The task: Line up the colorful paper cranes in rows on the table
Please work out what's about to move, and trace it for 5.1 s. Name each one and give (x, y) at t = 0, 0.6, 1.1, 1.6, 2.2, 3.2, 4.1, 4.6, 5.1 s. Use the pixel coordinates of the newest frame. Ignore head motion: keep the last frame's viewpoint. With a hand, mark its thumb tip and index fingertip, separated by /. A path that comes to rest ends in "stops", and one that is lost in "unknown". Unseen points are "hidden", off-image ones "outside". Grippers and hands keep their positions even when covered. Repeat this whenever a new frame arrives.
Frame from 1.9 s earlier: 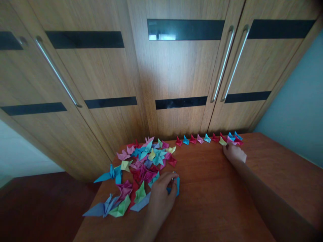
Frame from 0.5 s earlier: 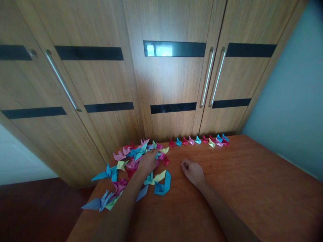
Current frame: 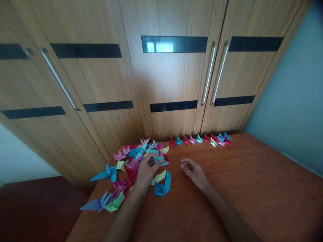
light turquoise paper crane: (160, 161) (172, 171) (191, 152) (207, 145) stops
red paper crane: (166, 159) (166, 159) (166, 159) (166, 159) (166, 159) (168, 162) (173, 172) (171, 172) (200, 149)
left hand: (162, 159)/(160, 157) (168, 171)/(169, 169) (166, 171)/(168, 169) (165, 172)/(169, 170) (163, 172)/(168, 169) (169, 164)/(168, 160) (166, 171)/(171, 169) (166, 172)/(170, 169) (165, 170)/(168, 168)
right hand: (182, 166)/(181, 164) (177, 172)/(176, 173) (196, 156)/(195, 157) (209, 148)/(212, 150) (208, 147)/(211, 148) (191, 164)/(193, 167) (176, 174)/(174, 169) (176, 173)/(175, 175) (202, 152)/(203, 152)

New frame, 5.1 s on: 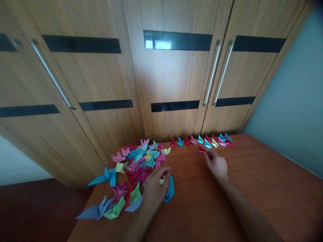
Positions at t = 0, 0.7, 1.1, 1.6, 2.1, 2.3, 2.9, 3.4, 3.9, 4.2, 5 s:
magenta paper crane: hidden hidden hidden hidden (163, 157) (163, 157) (163, 157) (163, 157) hidden hidden (178, 165)
left hand: (168, 174)/(172, 171) (168, 176)/(172, 172) (167, 175)/(171, 171) (153, 169)/(156, 163) (132, 168)/(135, 165) (135, 169)/(134, 170) (143, 169)/(141, 173) (160, 159)/(161, 155) (165, 157)/(166, 152) (166, 154)/(168, 152) (175, 161)/(177, 159)
right hand: (204, 153)/(205, 153) (201, 148)/(204, 149) (201, 148)/(204, 149) (201, 158)/(203, 161) (199, 162)/(200, 165) (199, 162)/(200, 165) (199, 162)/(200, 165) (199, 162)/(200, 165) (199, 161)/(200, 164) (199, 161)/(200, 164) (184, 169)/(181, 164)

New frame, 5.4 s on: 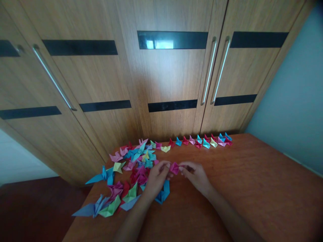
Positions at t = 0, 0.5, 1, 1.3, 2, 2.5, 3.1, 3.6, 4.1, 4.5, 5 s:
magenta paper crane: (174, 169) (181, 173) (187, 179) (189, 160) hidden hidden (192, 146) stops
pale yellow paper crane: (166, 149) (166, 149) (166, 149) (166, 149) (166, 149) (166, 149) (166, 149) (169, 149) (167, 157) (170, 170) (171, 171)
left hand: (171, 165)/(174, 165) (177, 177)/(182, 176) (185, 183)/(186, 185) (186, 165)/(189, 167) (193, 148)/(194, 151) (195, 146)/(194, 149) (185, 144)/(184, 144) (169, 151)/(170, 148) (167, 159)/(168, 157) (171, 173)/(173, 164) (167, 174)/(167, 165)
right hand: (180, 168)/(178, 169) (183, 168)/(183, 171) (186, 171)/(186, 174) (198, 157)/(196, 159) (199, 160)/(198, 163) (199, 160)/(198, 162) (199, 161)/(198, 162) (199, 161)/(198, 162) (199, 162)/(197, 163) (180, 169)/(178, 166) (178, 171)/(176, 173)

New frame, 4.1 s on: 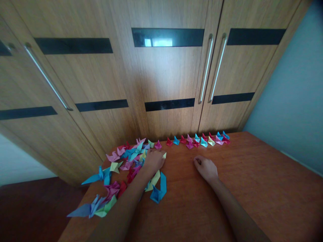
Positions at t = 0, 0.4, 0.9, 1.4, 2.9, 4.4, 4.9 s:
pale yellow paper crane: (164, 157) (166, 169) (166, 170) (167, 172) (185, 146) (180, 145) (180, 145)
magenta paper crane: (158, 145) (158, 145) (158, 145) (158, 145) (158, 145) (158, 145) (163, 150)
left hand: (164, 158)/(165, 156) (167, 172)/(170, 163) (163, 174)/(163, 164) (162, 172)/(164, 172) (185, 147)/(185, 150) (156, 156)/(156, 153) (161, 150)/(159, 146)
right hand: (196, 160)/(195, 162) (177, 168)/(175, 166) (174, 170)/(172, 172) (173, 173)/(173, 174) (188, 164)/(186, 165) stops

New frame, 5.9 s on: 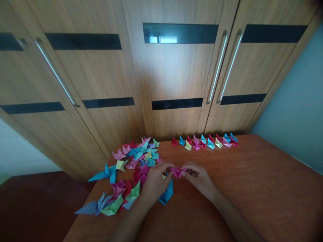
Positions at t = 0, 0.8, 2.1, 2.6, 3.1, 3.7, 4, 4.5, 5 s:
magenta paper crane: (177, 172) (179, 170) (184, 175) (185, 173) (181, 152) (182, 148) stops
left hand: (171, 172)/(176, 169) (173, 169)/(177, 169) (176, 175)/(182, 174) (178, 176)/(183, 176) (181, 151)/(182, 153) (183, 148)/(182, 150) (181, 149)/(182, 149) (155, 177)/(159, 175) (156, 193)/(167, 186)
right hand: (182, 173)/(180, 173) (186, 167)/(182, 171) (189, 165)/(188, 171) (190, 163)/(187, 167) (191, 168)/(187, 169) (190, 167)/(187, 169) (191, 167)/(187, 170) (184, 176)/(181, 175) (172, 194)/(166, 180)

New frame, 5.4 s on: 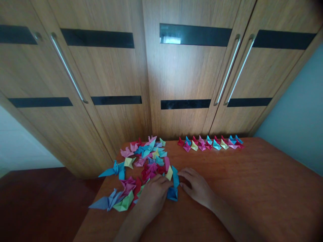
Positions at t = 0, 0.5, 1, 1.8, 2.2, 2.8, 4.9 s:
blue paper crane: (173, 194) (176, 189) (177, 184) (186, 175) (186, 153) stops
large lavender paper crane: (108, 201) (108, 201) (108, 201) (108, 201) (108, 201) (108, 201) (123, 185)
left hand: (169, 188)/(175, 188) (168, 189)/(174, 189) (170, 185)/(176, 186) (182, 178)/(186, 177) (186, 156)/(186, 157) (187, 154)/(186, 155) (125, 185)/(127, 177)
right hand: (183, 184)/(176, 176) (185, 182)/(179, 176) (183, 183)/(182, 183) (193, 168)/(189, 170) (199, 166)/(194, 167) (199, 167)/(194, 168) (198, 169)/(193, 170)

